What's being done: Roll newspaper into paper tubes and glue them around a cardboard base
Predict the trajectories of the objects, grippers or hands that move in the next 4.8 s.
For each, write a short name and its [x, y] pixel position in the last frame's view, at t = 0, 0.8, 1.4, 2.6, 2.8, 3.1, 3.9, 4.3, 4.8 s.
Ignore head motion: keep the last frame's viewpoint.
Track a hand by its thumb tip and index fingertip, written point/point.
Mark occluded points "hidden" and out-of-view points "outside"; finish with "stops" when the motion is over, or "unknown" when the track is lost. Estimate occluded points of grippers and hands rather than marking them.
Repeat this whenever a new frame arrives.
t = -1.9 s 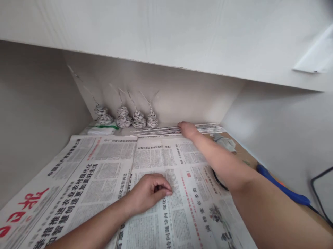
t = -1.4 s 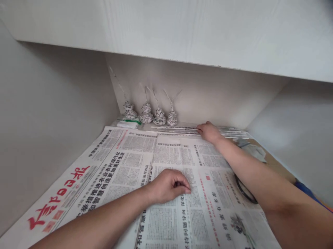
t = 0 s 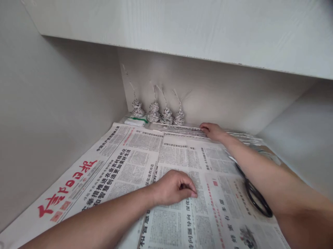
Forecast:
bundle of rolled newspaper tubes: hidden [206, 124] [200, 129] hidden hidden hidden [214, 214] [199, 202] [197, 201]
left hand: [197, 196]/[199, 196] [196, 195]/[199, 195] [197, 196]/[198, 194] [197, 190]/[196, 177] [197, 190]/[196, 178] [196, 191]/[196, 182] [203, 210]/[210, 188] [191, 174]/[196, 171] [185, 165]/[193, 166]
right hand: [202, 128]/[199, 129] [202, 124]/[201, 123] [196, 131]/[196, 130] unknown

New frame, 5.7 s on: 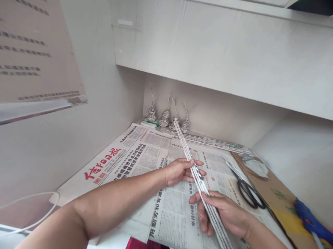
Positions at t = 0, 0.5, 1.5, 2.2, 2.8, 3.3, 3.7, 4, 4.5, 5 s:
bundle of rolled newspaper tubes: [200, 181] [200, 181] [202, 190] [200, 191] [196, 194] [194, 188] [190, 178] [185, 148] [184, 147] [181, 143]
left hand: [195, 159]/[203, 164] [194, 158]/[202, 163] [194, 161]/[198, 163] [187, 156]/[192, 157] [186, 156]/[189, 157] [185, 155]/[188, 156] [186, 155]/[189, 157] [187, 155]/[189, 154] [189, 154]/[191, 154] [187, 147]/[192, 152]
right hand: [201, 191]/[193, 201] [203, 190]/[192, 203] [196, 183]/[189, 195] [197, 192]/[190, 177] [195, 187]/[187, 179] [192, 185]/[185, 177] [189, 184]/[184, 179] [186, 176]/[185, 179] [185, 173]/[185, 178] [182, 171]/[183, 176]

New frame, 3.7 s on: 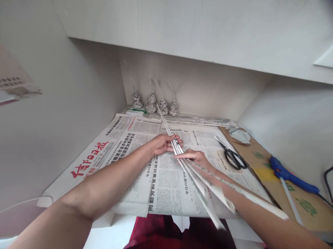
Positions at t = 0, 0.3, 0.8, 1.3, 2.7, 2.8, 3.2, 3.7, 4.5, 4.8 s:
bundle of rolled newspaper tubes: [181, 156] [174, 130] [173, 129] [168, 126] [166, 125] [166, 125] [166, 125] [166, 125] [162, 123] [164, 125]
left hand: [176, 137]/[179, 138] [176, 136]/[179, 135] [177, 135]/[180, 135] [174, 128]/[180, 132] [172, 127]/[176, 130] [172, 127]/[175, 131] stops
right hand: [181, 162]/[176, 158] [177, 155]/[176, 159] [175, 153]/[177, 157] [173, 151]/[174, 156] [172, 148]/[170, 155] [172, 149]/[170, 154] [172, 150]/[171, 155] [172, 151]/[170, 156] [173, 146]/[170, 151] [173, 148]/[171, 152]

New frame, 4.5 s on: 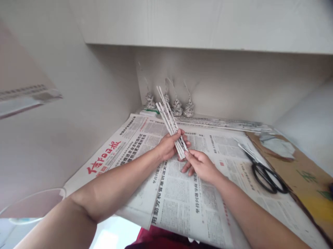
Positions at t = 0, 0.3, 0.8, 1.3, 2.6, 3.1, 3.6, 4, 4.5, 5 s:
left hand: [181, 131]/[183, 133] [183, 132]/[184, 135] [182, 130]/[183, 134] [185, 132]/[187, 137] stops
right hand: [184, 152]/[181, 157] [184, 155]/[181, 160] [183, 158]/[182, 157] [181, 160]/[181, 161] [179, 162]/[181, 165] [179, 164]/[180, 165] [180, 162]/[180, 166] [180, 168]/[181, 167] [178, 164]/[181, 167] [178, 163]/[179, 167]

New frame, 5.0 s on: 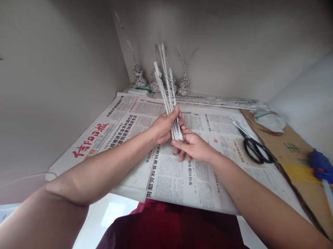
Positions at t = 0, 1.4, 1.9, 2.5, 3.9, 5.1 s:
bundle of rolled newspaper tubes: [170, 101] [171, 101] [170, 100] [168, 96] [174, 88] [168, 97]
single folded newspaper tube: hidden hidden hidden hidden [182, 106] [219, 111]
left hand: [180, 106]/[181, 116] [183, 107]/[184, 116] [183, 106]/[183, 115] [182, 105]/[182, 114] [189, 116]/[181, 114] [186, 117]/[182, 116]
right hand: [172, 142]/[173, 146] [171, 144]/[172, 146] [175, 135]/[172, 146] [175, 135]/[173, 144] [182, 133]/[183, 132] [195, 131]/[195, 132]

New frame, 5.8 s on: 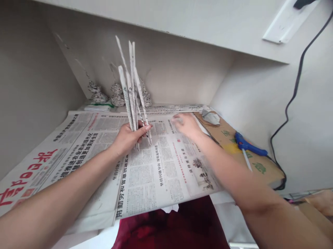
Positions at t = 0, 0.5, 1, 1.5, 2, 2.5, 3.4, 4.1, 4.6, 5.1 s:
bundle of rolled newspaper tubes: [133, 100] [135, 103] [133, 103] [133, 103] [133, 102] [131, 101] [136, 103] [141, 103] [141, 103] [140, 107]
single folded newspaper tube: [143, 107] [144, 109] [143, 111] [142, 109] [143, 108] [141, 107] [146, 108] [173, 115] [178, 136] [178, 136]
white cardboard piece with orange print: [211, 118] hidden hidden hidden hidden [205, 105] [153, 150] [156, 147] stops
crumpled grey plastic wrapper: [206, 113] [224, 109] [212, 115] [208, 117] stops
left hand: [151, 128]/[148, 129] [150, 129]/[147, 129] [149, 128]/[145, 128] [149, 127]/[145, 128] [150, 128]/[145, 129] [149, 127]/[144, 128] [151, 128]/[148, 130] [154, 133]/[155, 131] [154, 133]/[154, 132] [154, 133]/[153, 133]
right hand: [173, 121]/[173, 119] [225, 111]/[227, 108] [211, 117]/[215, 110] [204, 124]/[206, 123] [208, 120]/[209, 120] [219, 104]/[216, 106] [152, 152]/[156, 141] [159, 140]/[158, 139] [174, 144]/[181, 151] [254, 157]/[248, 144]

